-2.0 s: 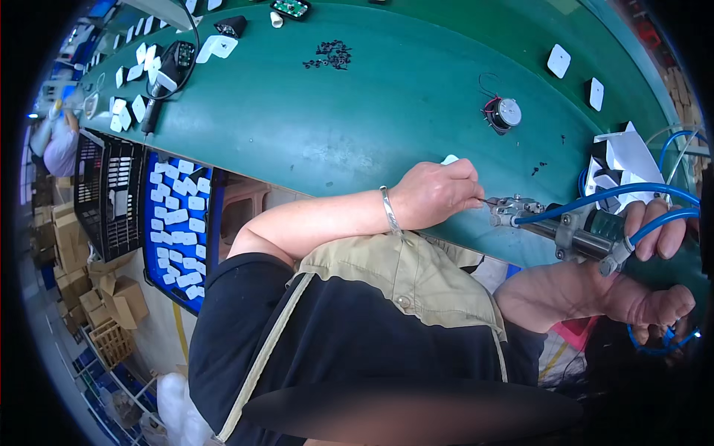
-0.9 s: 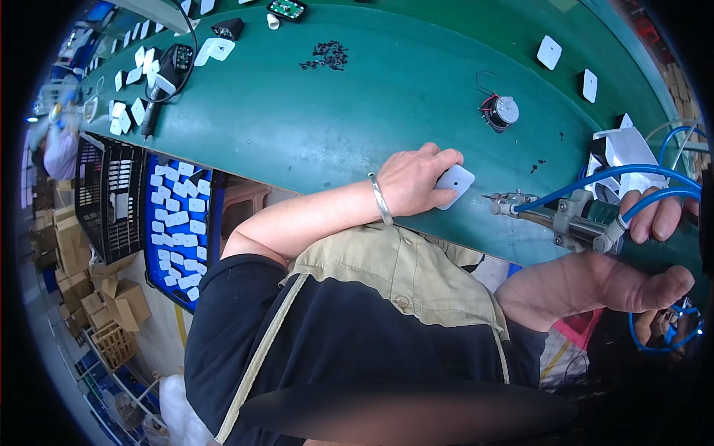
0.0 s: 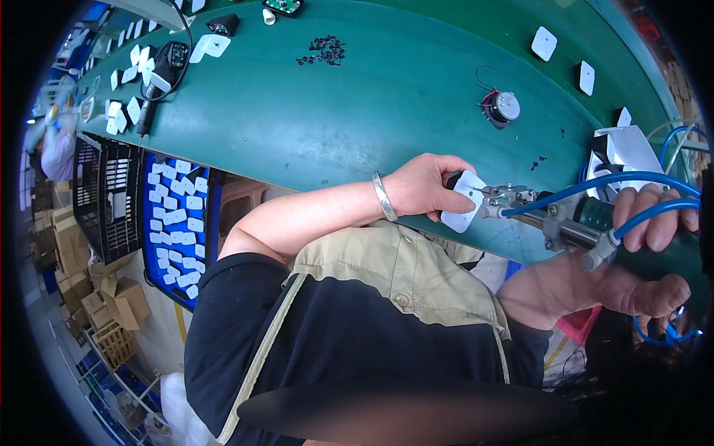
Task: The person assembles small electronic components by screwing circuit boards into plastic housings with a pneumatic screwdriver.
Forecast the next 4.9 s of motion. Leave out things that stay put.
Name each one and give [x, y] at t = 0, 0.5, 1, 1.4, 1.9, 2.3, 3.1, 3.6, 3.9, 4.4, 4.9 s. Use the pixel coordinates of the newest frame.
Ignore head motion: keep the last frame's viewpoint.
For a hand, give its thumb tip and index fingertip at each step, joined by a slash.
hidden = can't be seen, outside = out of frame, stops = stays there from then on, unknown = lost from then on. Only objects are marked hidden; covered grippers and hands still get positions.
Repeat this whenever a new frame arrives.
pneumatic screwdriver with blue hoses: [591, 221] [599, 221] [598, 231] [589, 232] [607, 217] [599, 221] [620, 258] [639, 261] [641, 232] [624, 189] [608, 181]
black housing with white cover: [462, 201] [440, 179] [466, 182] [468, 182] [443, 164] [472, 180] [445, 135] outside outside stops
black housing with white cover: [543, 43] [543, 43] [543, 43] [543, 43] [543, 43] [543, 43] [543, 43] [543, 43] [543, 43] [520, 8] [435, 155]
left hand: [476, 208]/[482, 186] [457, 170]/[460, 158] [472, 176]/[479, 162] [473, 176]/[481, 162] [447, 161]/[449, 140] [477, 175]/[482, 159] [454, 129]/[457, 116] outside [500, 12]/outside [528, 38]/[523, 27] [453, 153]/[452, 138]
right hand: [670, 330]/[697, 221] [681, 324]/[704, 229] [687, 311]/[709, 214] [671, 336]/[698, 226] unknown

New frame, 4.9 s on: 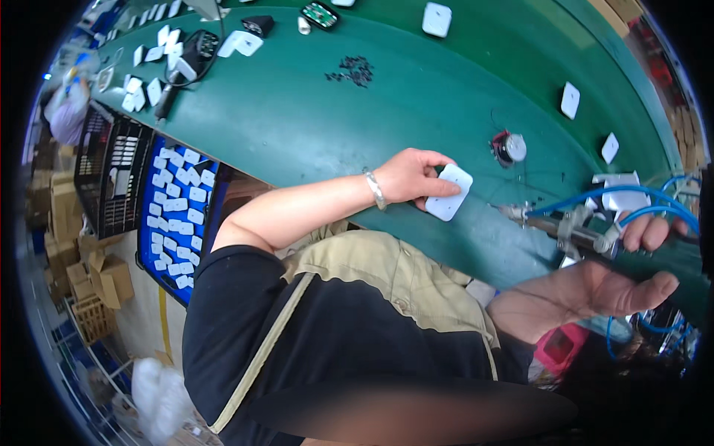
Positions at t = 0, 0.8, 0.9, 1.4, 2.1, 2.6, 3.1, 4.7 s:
pneumatic screwdriver with blue hoses: [597, 232] [574, 250] [566, 251] [588, 251] [580, 265] [588, 260] [579, 264] [586, 239]
black housing with white cover: [447, 192] [462, 223] [464, 225] [445, 196] [472, 210] [454, 194] [475, 215] [439, 23]
left hand: [462, 190]/[462, 175] [475, 225]/[478, 208] [480, 223]/[482, 208] [457, 194]/[462, 177] [474, 206]/[482, 193] [458, 194]/[461, 174] [481, 211]/[484, 196] [337, 215]/[309, 220]
right hand: [670, 298]/[680, 223] [656, 330]/[671, 232] [647, 319]/[664, 228] [662, 308]/[676, 241] [651, 353]/[677, 247] [659, 335]/[682, 252] [648, 356]/[679, 251] [661, 264]/[658, 243]

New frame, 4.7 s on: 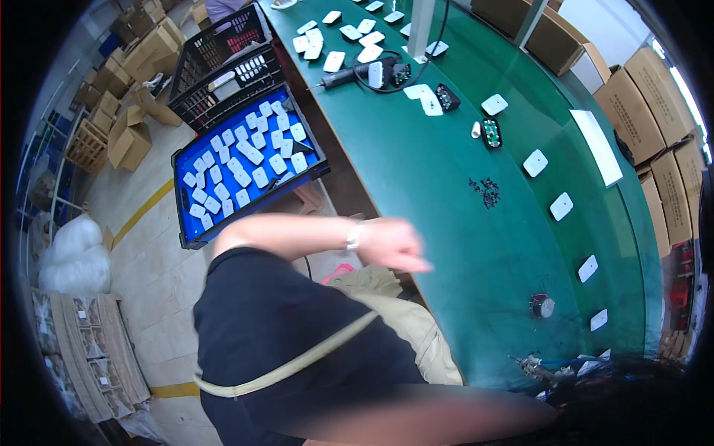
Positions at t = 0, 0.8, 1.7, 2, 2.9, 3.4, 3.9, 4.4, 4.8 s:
pneumatic screwdriver with blue hoses: [563, 379] [576, 362] [589, 395] [586, 402] [581, 369] [578, 359] [580, 357] [577, 360] [578, 372]
black housing with white cover: [588, 269] [588, 269] [588, 269] [581, 255] [511, 300] [494, 330] [494, 334] [495, 316] [505, 316]
left hand: [428, 272]/[400, 260] [316, 284]/[305, 291] [548, 266]/[554, 249] [588, 259]/[583, 235] [514, 303]/[520, 298] [498, 335]/[503, 330] [499, 339]/[503, 335] [499, 319]/[507, 314] [508, 313]/[513, 310]
right hand: [608, 409]/[612, 394] [622, 403]/[637, 369] [617, 405]/[631, 384] [600, 430]/[624, 397] [617, 412]/[637, 371] [616, 407]/[639, 364] [615, 407]/[641, 362] [609, 415]/[641, 362] [615, 418]/[637, 386]

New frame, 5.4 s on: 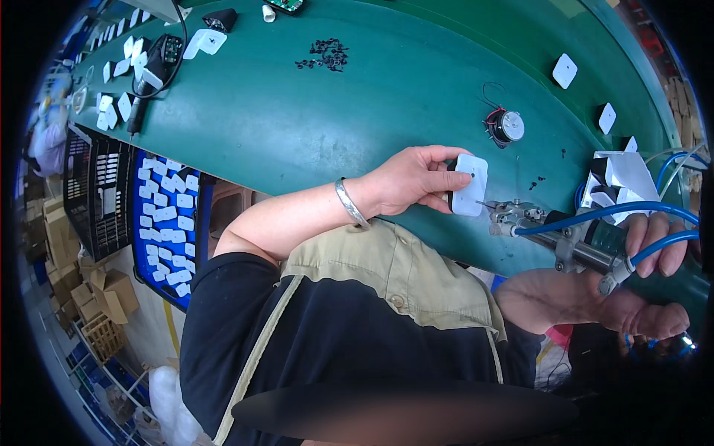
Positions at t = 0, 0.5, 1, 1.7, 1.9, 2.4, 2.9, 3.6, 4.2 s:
pneumatic screwdriver with blue hoses: [595, 245] [604, 234] [594, 239] [602, 244] [600, 249] [603, 246] [595, 242] [602, 274] [632, 271]
black housing with white cover: [469, 185] [439, 163] [469, 184] [450, 160] [452, 162] [471, 181] [482, 189] [453, 136] outside
left hand: [471, 176]/[480, 164] [439, 162]/[444, 139] [469, 179]/[478, 163] [449, 158]/[454, 134] [452, 161]/[456, 136] [471, 180]/[479, 157] [482, 186]/[489, 167] [461, 126]/[466, 112] [516, 28]/outside

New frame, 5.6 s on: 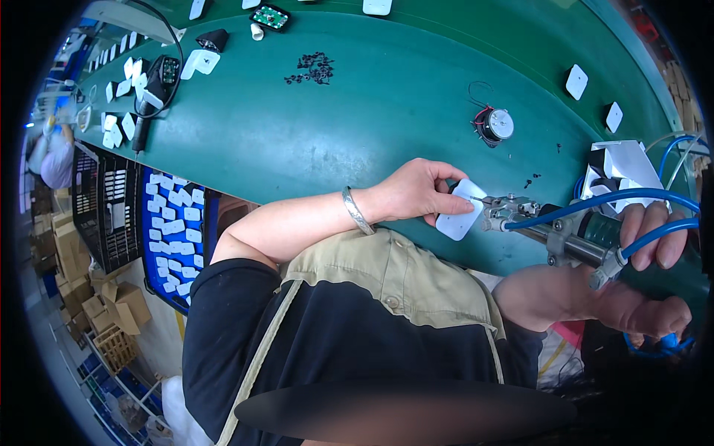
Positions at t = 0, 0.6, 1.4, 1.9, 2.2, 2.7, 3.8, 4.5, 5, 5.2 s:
pneumatic screwdriver with blue hoses: [586, 239] [603, 243] [590, 257] [594, 251] [592, 253] [595, 265] [596, 261] [592, 251] [593, 255] [594, 258]
black housing with white cover: [460, 209] [432, 185] [467, 190] [452, 177] [434, 173] [434, 173] [446, 181] [441, 188] stops
left hand: [474, 208]/[472, 190] [446, 184]/[451, 167] [467, 183]/[475, 168] [459, 183]/[463, 156] [443, 184]/[449, 150] [477, 206]/[480, 214] [448, 184]/[450, 151] [455, 188]/[462, 170] [457, 191]/[468, 170] [457, 188]/[467, 167]
right hand: [664, 355]/[705, 251] [669, 351]/[706, 248] [669, 362]/[682, 274] [662, 355]/[682, 271] [659, 358]/[687, 267] [659, 366]/[686, 274] [660, 360]/[669, 288] [651, 358]/[685, 264] [668, 362]/[682, 286] [658, 362]/[677, 279]

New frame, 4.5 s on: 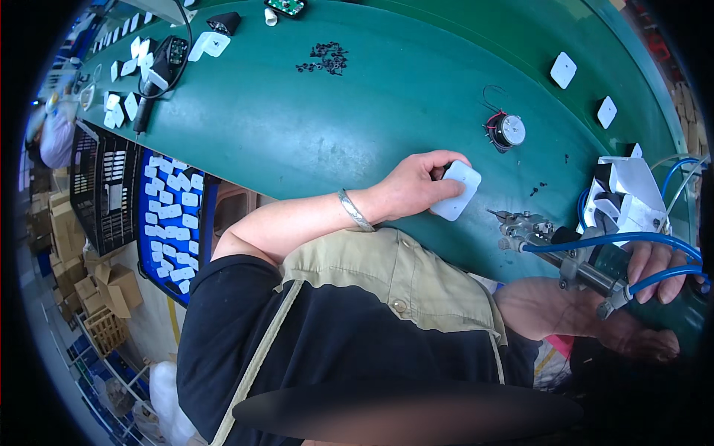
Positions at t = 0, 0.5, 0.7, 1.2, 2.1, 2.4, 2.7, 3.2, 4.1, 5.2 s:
black housing with white cover: [455, 190] [459, 192] [461, 190] [457, 187] [453, 180] [450, 176] [458, 182] [469, 192] [459, 173] [480, 198]
left hand: [466, 191]/[474, 174] [467, 194]/[480, 174] [468, 191]/[480, 171] [464, 187]/[478, 165] [460, 182]/[479, 159] [457, 178]/[475, 155] [465, 168]/[482, 155] [471, 168]/[490, 163] [460, 155]/[474, 150] [479, 177]/[487, 176]
right hand: [647, 377]/[687, 289] [663, 383]/[681, 311] [653, 382]/[678, 303] [657, 378]/[702, 285] [654, 381]/[704, 280] unknown

